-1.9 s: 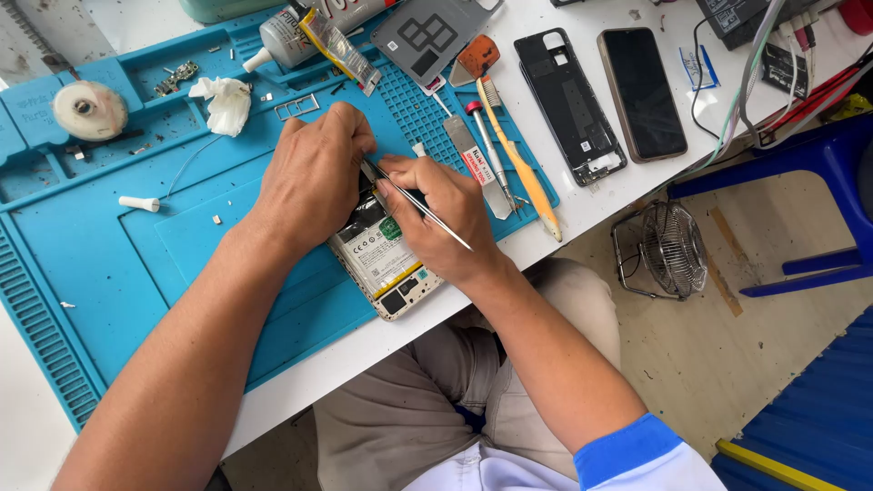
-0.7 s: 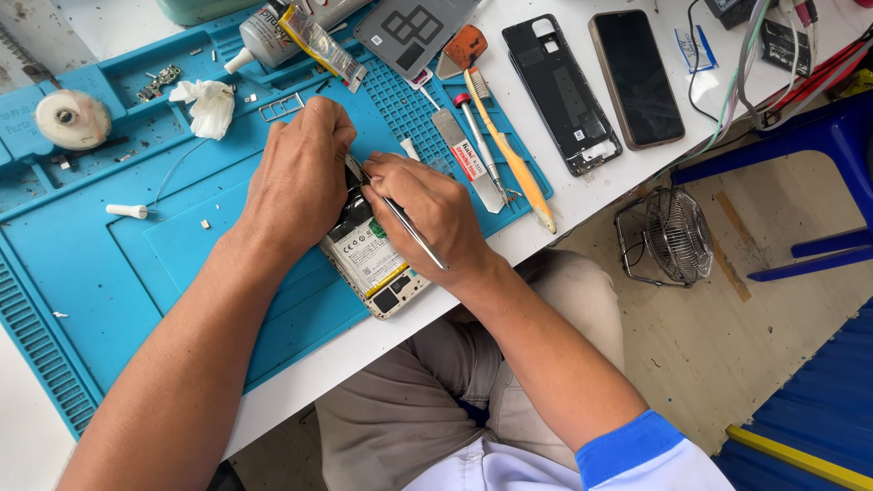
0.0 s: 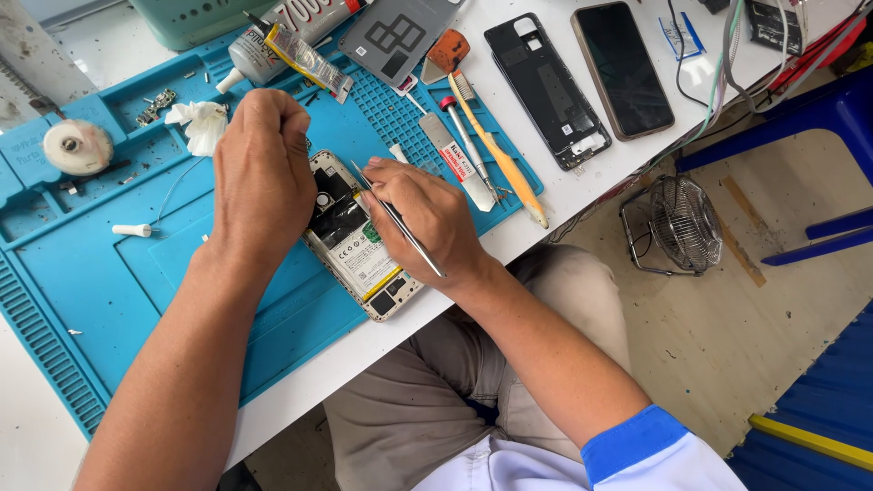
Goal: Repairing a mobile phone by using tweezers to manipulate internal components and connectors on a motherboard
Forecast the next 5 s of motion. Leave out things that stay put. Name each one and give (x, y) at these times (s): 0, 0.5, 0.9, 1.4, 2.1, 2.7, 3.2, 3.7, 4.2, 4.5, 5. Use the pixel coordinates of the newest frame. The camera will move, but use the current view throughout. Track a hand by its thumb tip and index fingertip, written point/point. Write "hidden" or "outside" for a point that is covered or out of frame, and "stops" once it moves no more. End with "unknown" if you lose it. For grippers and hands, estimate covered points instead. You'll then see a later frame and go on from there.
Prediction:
metal tweezers: (401, 224) (415, 229) (418, 209) (435, 196) (441, 198) (487, 213) (500, 216) (494, 213) (493, 209) (495, 219) (470, 288)
opened phone with exposed battery and motherboard: (352, 237) (373, 238) (369, 234) (369, 238) (356, 232) (364, 237) (387, 226) (348, 244) (332, 245) (331, 245) (319, 255)
left hand: (293, 118)/(292, 126) (338, 117)/(347, 111) (378, 308)/(381, 314) (389, 401)/(395, 405) (444, 327)/(387, 304) (392, 272)/(293, 186) (381, 216)/(341, 165) (361, 186)/(351, 147) (375, 197)/(370, 170) (391, 256)/(349, 183) (392, 254)/(343, 187)
right hand: (362, 195)/(374, 196) (384, 192)/(389, 189) (388, 188)/(395, 171) (400, 180)/(411, 176) (401, 180)/(410, 175) (458, 185)/(467, 177) (476, 188)/(483, 178) (466, 184)/(478, 182) (463, 174)/(473, 176) (450, 186)/(466, 186) (429, 254)/(443, 269)

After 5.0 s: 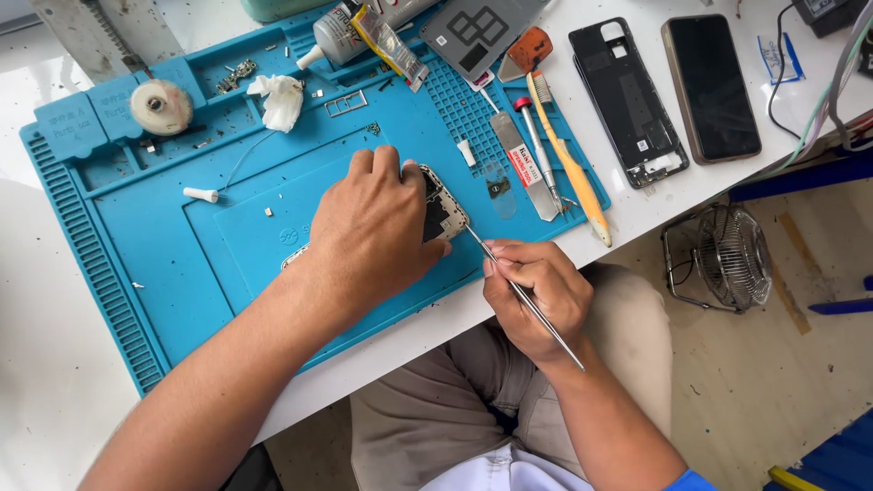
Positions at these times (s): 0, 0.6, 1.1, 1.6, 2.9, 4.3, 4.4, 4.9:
opened phone with exposed battery and motherboard: (377, 243) (381, 246) (383, 247) (384, 242) (392, 242) (407, 244) stops
left hand: (444, 250)/(404, 176) (438, 252)/(409, 176) (439, 252)/(411, 176) (440, 255)/(409, 176) (465, 214)/(448, 215) (460, 211)/(456, 217) (457, 212)/(454, 217) (449, 209)/(453, 211)
right hand: (486, 257)/(499, 274) (486, 261)/(492, 278) (484, 255)/(487, 274) (487, 257)/(493, 270) (504, 260)/(510, 274) stops

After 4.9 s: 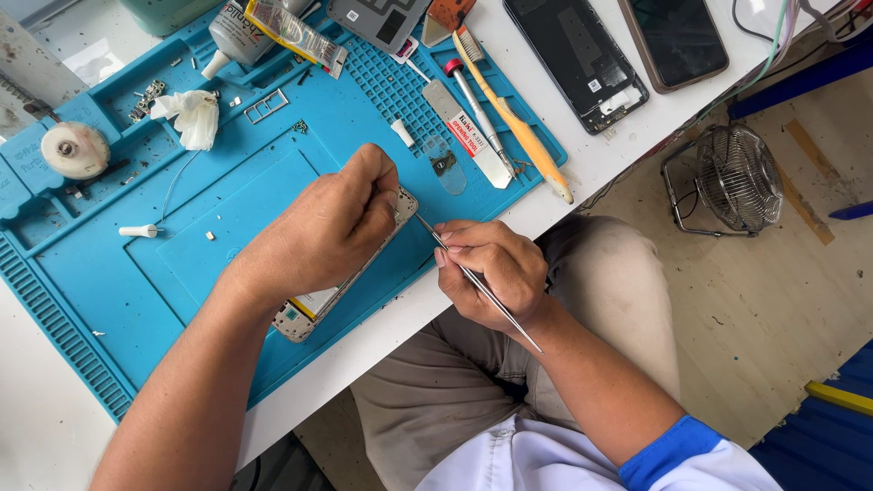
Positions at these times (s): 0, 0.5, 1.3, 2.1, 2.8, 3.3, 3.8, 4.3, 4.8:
metal tweezers: (479, 284) (481, 283) (498, 285) (566, 248) (560, 235) (554, 235) (553, 237) (548, 238) (490, 255)
left hand: (384, 200)/(388, 201) (377, 179)/(383, 181) (389, 180)/(385, 196) (420, 231)/(444, 220) (483, 328)/(479, 293) (493, 321)/(479, 293) (488, 319)/(509, 297) (391, 176)/(394, 181) (398, 246)/(326, 194)
right hand: (441, 247)/(454, 261) (444, 246)/(455, 259) (463, 253)/(473, 254) (532, 230)/(545, 228) (527, 218)/(535, 215) (521, 215)/(532, 212) (518, 215)/(530, 212) (511, 217)/(524, 214) (443, 232)/(459, 233)

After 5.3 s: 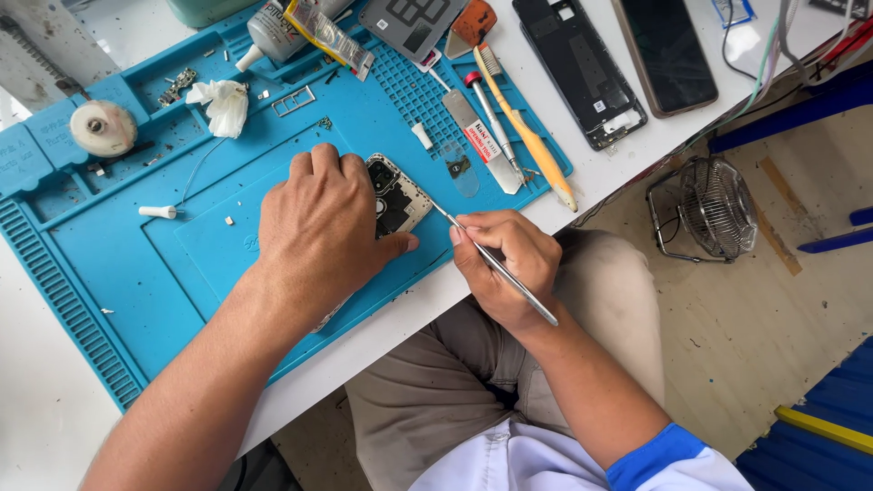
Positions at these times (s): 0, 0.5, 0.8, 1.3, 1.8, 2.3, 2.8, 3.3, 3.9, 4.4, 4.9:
left hand: (416, 245)/(349, 190) (417, 249)/(351, 205) (419, 248)/(343, 202) (417, 248)/(351, 196) (419, 248)/(353, 198) (428, 252)/(388, 187) (427, 256)/(382, 198) (439, 249)/(371, 187) (436, 209)/(338, 132) (436, 216)/(345, 131) (432, 239)/(379, 160)
right hand: (456, 229)/(471, 239) (461, 232)/(456, 235) (465, 230)/(484, 235) (464, 231)/(485, 238) (462, 233)/(484, 239) (460, 232)/(477, 233) (452, 226)/(470, 235) (451, 229)/(468, 238) (449, 239)/(471, 241) (452, 239)/(472, 240) (470, 235)/(493, 237)

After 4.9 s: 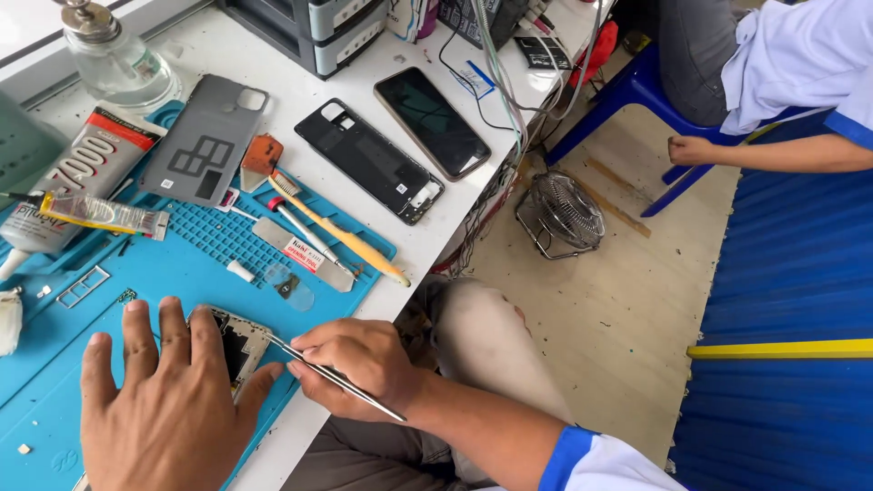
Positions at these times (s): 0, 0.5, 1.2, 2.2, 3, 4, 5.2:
left hand: (279, 370)/(196, 316) (267, 365)/(200, 311) (262, 368)/(201, 333) (260, 369)/(202, 356) (268, 368)/(200, 329) (273, 369)/(202, 331) (271, 364)/(200, 341)

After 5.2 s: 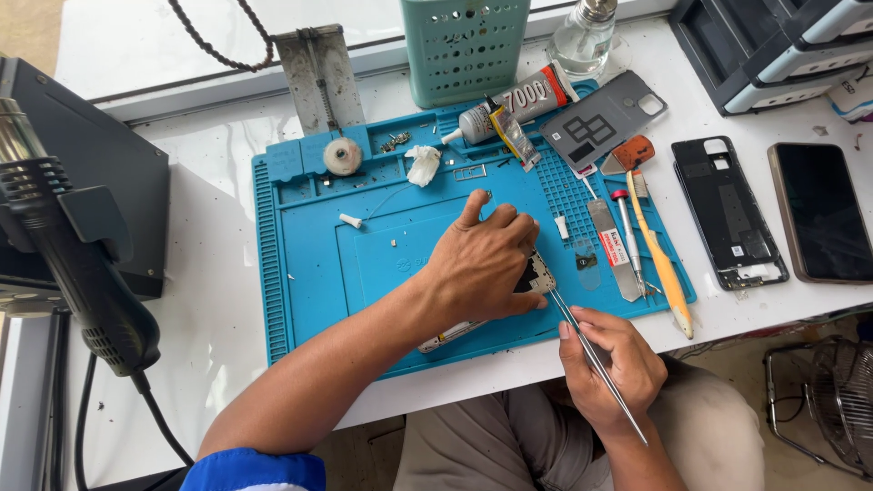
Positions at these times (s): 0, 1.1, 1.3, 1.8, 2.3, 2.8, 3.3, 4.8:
metal tweezers: (597, 366) (608, 365) (607, 362) (611, 352) (608, 346) (623, 350) (635, 344) (607, 357)
opened phone with exposed battery and motherboard: (477, 295) (482, 301) (482, 300) (481, 301) (483, 307) (488, 311) (490, 299) (474, 305)
left hand: (547, 306)/(510, 254) (550, 316)/(515, 230) (551, 314)/(516, 229) (549, 317)/(510, 247) (549, 315)/(519, 265) (560, 289)/(554, 280) (558, 279)/(550, 272) (550, 253)/(538, 268)
right hand: (565, 324)/(581, 328) (580, 324)/(594, 335) (580, 322)/(591, 332) (578, 315)/(588, 325) (572, 310)/(586, 316) (584, 312)/(593, 313) (605, 311)/(613, 312) (577, 312)/(583, 329)

